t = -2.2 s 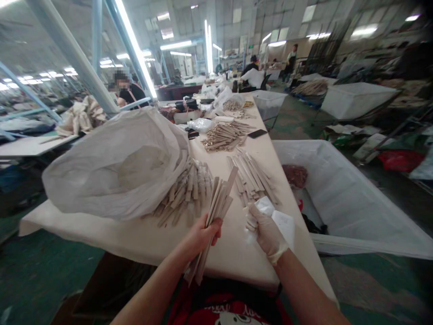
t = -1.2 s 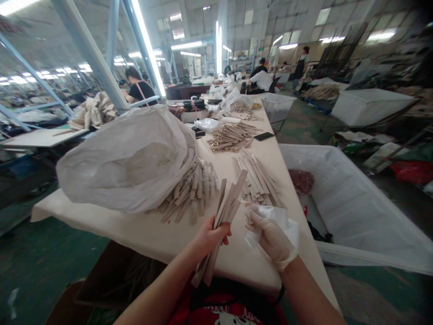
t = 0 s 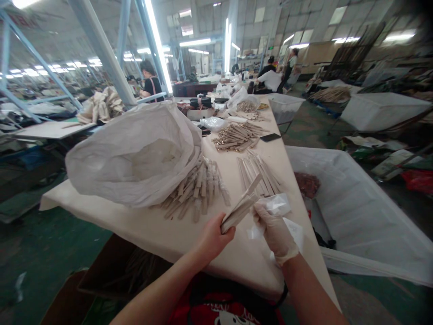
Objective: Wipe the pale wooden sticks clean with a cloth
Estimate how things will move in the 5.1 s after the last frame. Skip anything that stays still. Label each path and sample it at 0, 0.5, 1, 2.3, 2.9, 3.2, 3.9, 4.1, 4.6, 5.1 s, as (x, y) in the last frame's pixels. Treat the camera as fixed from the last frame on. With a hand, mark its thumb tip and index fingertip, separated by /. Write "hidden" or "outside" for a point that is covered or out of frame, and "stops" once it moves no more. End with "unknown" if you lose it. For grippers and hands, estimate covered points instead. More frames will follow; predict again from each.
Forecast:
bunch of pale wooden sticks: (228, 221) (222, 232) (221, 222) (227, 212) (228, 238) (228, 231) (222, 224) (224, 223) (234, 224) (231, 225)
thin white cloth: (274, 209) (281, 210) (255, 219) (255, 215) (281, 200) (269, 210) (258, 220) (268, 214) (256, 218) (257, 227)
left hand: (231, 229)/(228, 230) (226, 242)/(224, 242) (229, 229)/(222, 231) (236, 220)/(231, 218) (228, 247)/(225, 251) (234, 240)/(229, 241) (232, 223)/(225, 227) (232, 225)/(228, 226) (236, 229)/(232, 231) unknown
right hand: (257, 205)/(257, 210) (258, 207)/(258, 208) (248, 209)/(241, 211) (243, 216)/(245, 225) (272, 195)/(270, 203) (257, 209)/(257, 216) (250, 208)/(242, 217) (255, 208)/(252, 215) (244, 216)/(247, 226) (265, 205)/(255, 202)

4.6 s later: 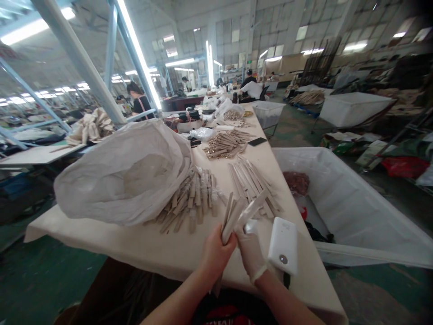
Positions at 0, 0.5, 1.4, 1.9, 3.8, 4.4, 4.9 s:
bunch of pale wooden sticks: (228, 230) (225, 231) (218, 232) (220, 238) (196, 193) (224, 228) (218, 231)
thin white cloth: (248, 221) (249, 230) (254, 215) (258, 215) (248, 234) (256, 214) (263, 207)
right hand: (236, 220)/(240, 231) (254, 207)/(246, 205) (248, 210)/(252, 218) (250, 213)/(252, 218) (250, 211)/(243, 208) (249, 210)/(250, 221) (256, 203)/(256, 213)

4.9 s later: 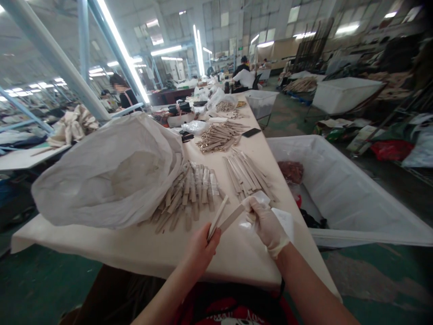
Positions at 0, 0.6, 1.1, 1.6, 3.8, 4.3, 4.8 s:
bunch of pale wooden sticks: (213, 229) (211, 221) (204, 217) (224, 221) (190, 221) (197, 229) (213, 232)
thin white cloth: (259, 201) (244, 214) (254, 202) (248, 212) (296, 224) (277, 233) (237, 224)
left hand: (220, 230)/(216, 242) (215, 224)/(214, 228) (214, 217)/(210, 224) (228, 222)/(226, 231) (192, 224)/(192, 222) (204, 230)/(199, 237) (220, 235)/(216, 242)
right hand: (251, 198)/(252, 208) (228, 217)/(232, 228) (239, 205)/(234, 213) (236, 212)/(231, 216) (287, 240)/(292, 271) (271, 219)/(259, 219) (230, 222)/(231, 228)

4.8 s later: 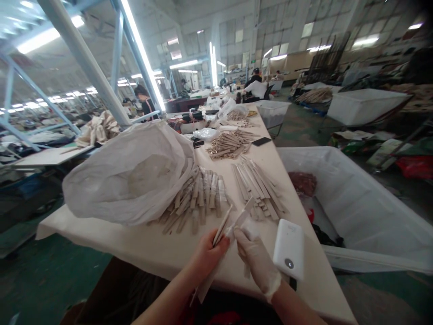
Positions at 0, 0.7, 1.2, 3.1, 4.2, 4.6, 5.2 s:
bunch of pale wooden sticks: (219, 235) (194, 187) (222, 225) (194, 197) (223, 235) (223, 230) (221, 231)
thin white cloth: (244, 229) (250, 238) (247, 227) (247, 235) (266, 209) (264, 209) (263, 211)
left hand: (226, 238)/(222, 246) (204, 190)/(204, 194) (231, 225)/(229, 229) (202, 201)/(203, 206) (225, 238)/(223, 238) (223, 236)/(220, 233) (224, 235)/(220, 233)
right hand: (236, 226)/(237, 233) (250, 213)/(241, 211) (236, 224)/(234, 227) (250, 211)/(243, 210) (254, 211)/(252, 215) (250, 214)/(249, 219) (247, 217)/(246, 226)

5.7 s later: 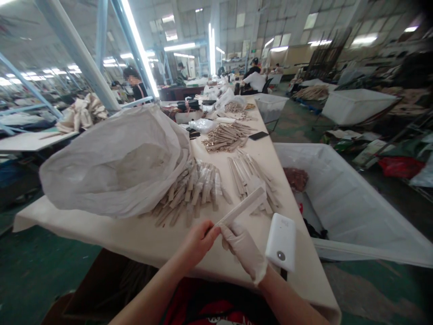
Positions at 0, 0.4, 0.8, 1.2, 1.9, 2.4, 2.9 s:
bunch of pale wooden sticks: (222, 223) (225, 222) (193, 183) hidden hidden hidden hidden
thin white cloth: (238, 226) (239, 228) (261, 222) (266, 219) (281, 212) (308, 228) (301, 207)
few pale wooden sticks: hidden hidden hidden hidden (251, 202) (253, 221) (222, 251)
left hand: (214, 230)/(208, 241) (222, 224)/(221, 234) (196, 186)/(195, 183) (238, 178)/(234, 174) (261, 205)/(255, 208) (259, 227)/(255, 231) (233, 262)/(226, 256)
right hand: (229, 221)/(229, 229) (226, 222)/(224, 229) (262, 203)/(254, 199) (273, 194)/(257, 200) (282, 198)/(276, 188) (281, 219)/(278, 231) (284, 206)/(275, 213)

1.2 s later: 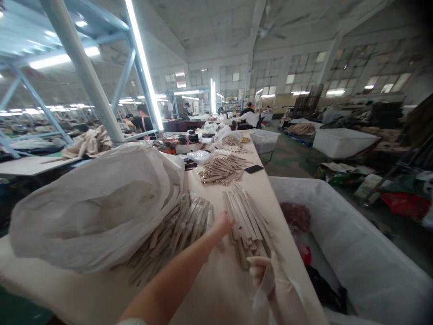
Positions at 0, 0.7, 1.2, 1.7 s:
thin white cloth: (264, 291) (282, 284) (318, 324) (303, 287)
few pale wooden sticks: hidden (246, 262) (244, 306) outside
left hand: (233, 221)/(229, 215) (257, 268)/(251, 271) (250, 319)/(247, 320) outside
right hand: (270, 253)/(253, 258) (281, 264)/(274, 246) (280, 304)/(279, 323) (282, 286)/(272, 292)

